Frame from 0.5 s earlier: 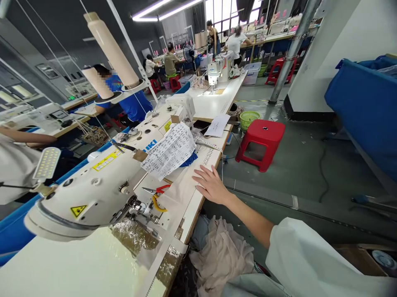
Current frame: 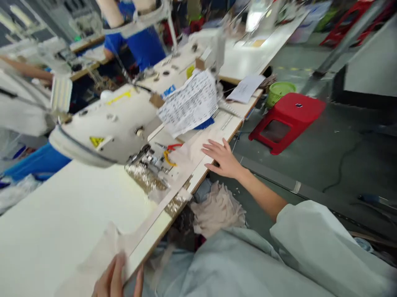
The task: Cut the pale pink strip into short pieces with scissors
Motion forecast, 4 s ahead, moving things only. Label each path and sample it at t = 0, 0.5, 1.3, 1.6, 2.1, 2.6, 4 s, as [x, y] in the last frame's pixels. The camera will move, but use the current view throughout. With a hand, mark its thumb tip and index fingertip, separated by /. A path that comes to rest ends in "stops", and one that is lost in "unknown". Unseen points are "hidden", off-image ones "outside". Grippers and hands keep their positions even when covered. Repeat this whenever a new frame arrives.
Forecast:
pale pink fabric strip: [152, 213] [161, 270] [157, 277] [157, 277] [157, 277] [157, 277] hidden
pale pink fabric strip: hidden hidden [208, 220] [205, 220] [199, 212] [200, 215] [166, 287]
right hand: [205, 164]/[202, 153] [206, 206]/[203, 207] [213, 217]/[212, 214] [207, 218]/[207, 214] [198, 202]/[205, 205] [203, 203]/[210, 206] [191, 254]/[199, 244]

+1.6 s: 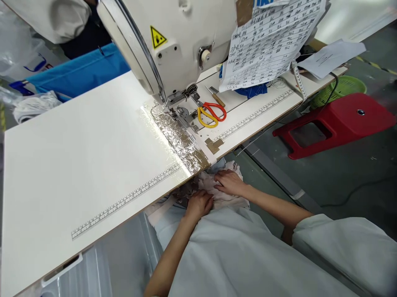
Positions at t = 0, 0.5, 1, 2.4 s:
pale pink fabric strip: [212, 186] [215, 177] [216, 180] [190, 224]
left hand: [211, 199]/[212, 198] [215, 190]/[219, 191] [212, 185]/[215, 194] [145, 245]/[144, 256]
right hand: [215, 186]/[216, 183] [220, 168]/[223, 173] [226, 170]/[228, 176] [228, 207]/[228, 202]

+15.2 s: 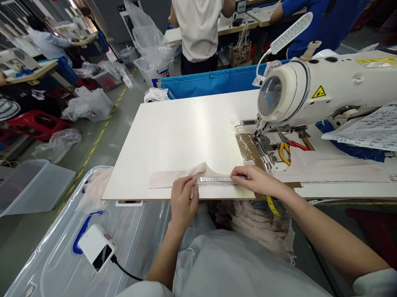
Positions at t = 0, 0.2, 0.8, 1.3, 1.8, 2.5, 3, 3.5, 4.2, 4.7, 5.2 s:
pale pink fabric strip: [261, 175] [258, 174] [259, 174] [260, 176] [249, 177] [251, 179] [250, 180] [254, 177] stops
white and yellow tape measure: [310, 203] [324, 206] [320, 198] [325, 197] [334, 200] [370, 207] [361, 203] [381, 206] outside outside outside
left hand: [195, 187]/[197, 179] [199, 190]/[203, 180] [198, 188]/[202, 179] [199, 186]/[204, 179] [220, 191]/[228, 177] [246, 193]/[249, 178] [245, 192]/[249, 179] [284, 197]/[298, 176] [278, 194]/[284, 179] stops
right hand: [232, 177]/[234, 183] [232, 177]/[235, 183] [232, 176]/[234, 182] [239, 175]/[238, 177] [239, 177]/[234, 174] [276, 175]/[273, 175] [275, 176]/[271, 175] [274, 176]/[272, 175] [322, 178]/[315, 174] stops

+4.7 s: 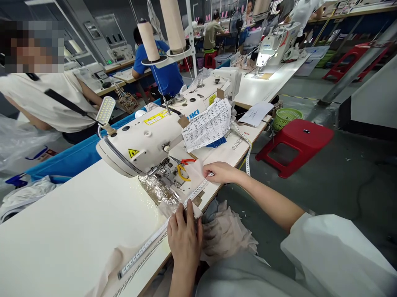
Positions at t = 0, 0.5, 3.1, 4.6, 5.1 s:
pale pink fabric strip: [180, 211] [180, 209] [190, 195] [188, 196] [185, 203]

